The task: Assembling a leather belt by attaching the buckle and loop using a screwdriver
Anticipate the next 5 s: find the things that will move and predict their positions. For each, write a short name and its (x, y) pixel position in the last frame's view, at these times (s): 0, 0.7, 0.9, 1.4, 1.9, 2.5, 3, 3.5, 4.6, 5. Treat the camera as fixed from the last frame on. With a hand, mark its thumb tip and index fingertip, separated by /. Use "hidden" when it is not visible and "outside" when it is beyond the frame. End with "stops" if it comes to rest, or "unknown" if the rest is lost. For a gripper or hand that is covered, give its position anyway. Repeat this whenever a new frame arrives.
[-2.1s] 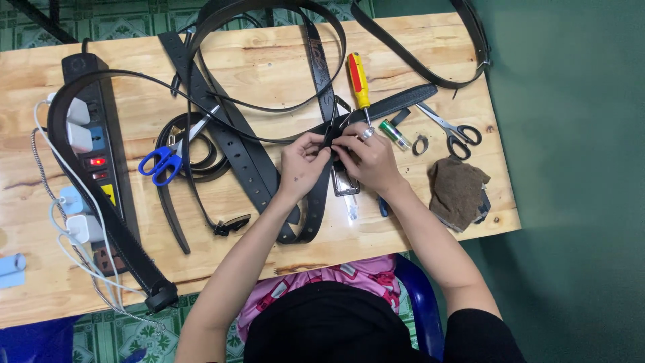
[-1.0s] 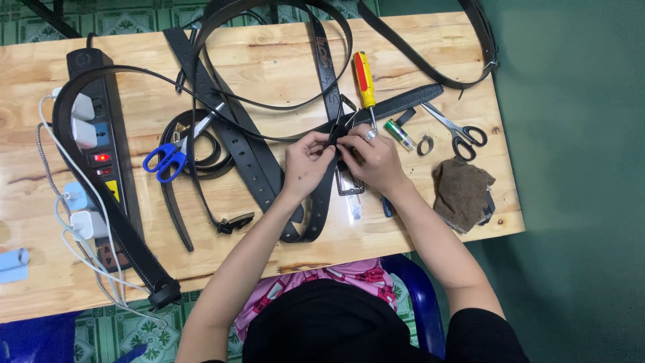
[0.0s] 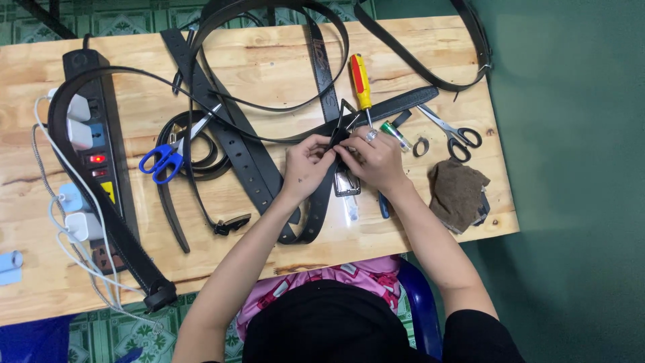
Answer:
black leather belt with silver buckle: (339, 136) (338, 136) (335, 136) (336, 135) (333, 135) (326, 126) (325, 123) (318, 124) (341, 140) (340, 140)
yellow and red screwdriver: (361, 86) (361, 86) (361, 86) (361, 86) (361, 86) (361, 86) (358, 88) (417, 83) (397, 124) (390, 104)
left hand: (333, 152)/(337, 142) (330, 153)/(334, 143) (329, 150)/(332, 140) (330, 149)/(333, 140) (329, 150)/(331, 140) (320, 137)/(325, 134) (323, 131)/(324, 133) (315, 131)/(318, 132) (344, 155)/(343, 150) (345, 157)/(344, 153)
right hand: (339, 143)/(343, 146) (339, 145)/(344, 147) (338, 146)/(340, 145) (337, 142)/(341, 144) (337, 143)/(337, 145) (364, 129)/(368, 121) (355, 136)/(366, 117) (363, 130)/(370, 105) (348, 140)/(353, 139) (341, 136)/(350, 142)

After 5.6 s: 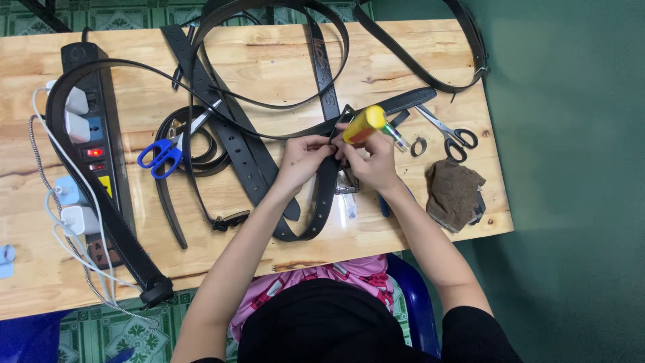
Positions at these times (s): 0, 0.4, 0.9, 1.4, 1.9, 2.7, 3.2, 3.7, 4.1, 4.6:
yellow and red screwdriver: (361, 127) (370, 104) (363, 116) (370, 105) (369, 102) (367, 104) (373, 124) (353, 123) (365, 114) (349, 113)
left hand: (333, 147)/(336, 140) (331, 155)/(332, 130) (334, 154)/(332, 128) (333, 156)/(331, 126) (333, 155)/(329, 125) (332, 154)/(326, 122) (332, 154)/(319, 118) (330, 152)/(311, 112) stops

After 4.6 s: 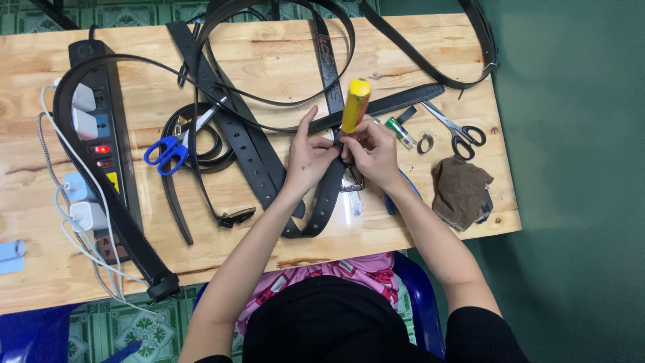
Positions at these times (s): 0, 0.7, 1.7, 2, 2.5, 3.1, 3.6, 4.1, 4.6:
black leather belt with silver buckle: (340, 143) (346, 135) (337, 129) (337, 129) (337, 133) (345, 138) (354, 143) (346, 139) (355, 131)
yellow and red screwdriver: (354, 109) (436, 75) (375, 84) stops
left hand: (335, 150)/(315, 109) (341, 145)/(333, 120) (326, 130)/(335, 117) (328, 132)/(338, 113) (325, 134)/(337, 117) (335, 137)/(344, 129) (342, 142)/(351, 137) (336, 139)/(345, 133) (342, 149)/(349, 138)
right hand: (341, 135)/(344, 133) (390, 112)/(390, 106) (376, 129)/(380, 119) (377, 128)/(383, 118) (376, 126)/(387, 117) (379, 116)/(376, 126) (371, 122)/(364, 126) (357, 134)/(355, 126) (370, 122)/(365, 117)

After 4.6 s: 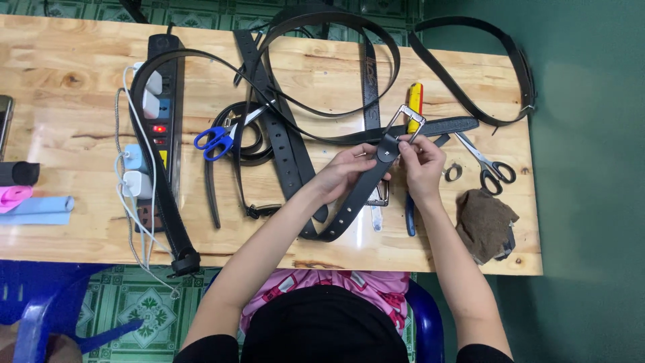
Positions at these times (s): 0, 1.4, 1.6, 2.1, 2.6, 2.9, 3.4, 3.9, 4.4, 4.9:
black leather belt with silver buckle: (388, 148) (398, 150) (393, 153) (381, 149) (378, 149) (377, 150) (378, 149) (381, 149) (381, 151) (370, 160)
left hand: (374, 162)/(382, 154) (327, 245)/(330, 237) (326, 244)/(326, 237) (325, 239)/(318, 229) (323, 238)/(315, 228) (322, 239)/(313, 227) (321, 239)/(314, 228) (324, 241)/(317, 230) (320, 240)/(314, 237) (315, 239)/(313, 236)
right hand: (403, 142)/(399, 137) (415, 137)/(415, 134) (408, 138)/(410, 139) (392, 143)/(406, 131) (390, 148)/(408, 120) (387, 148)/(408, 119) (389, 142)/(405, 122) (390, 145)/(408, 121) (391, 145)/(407, 123) (383, 150)/(393, 126)

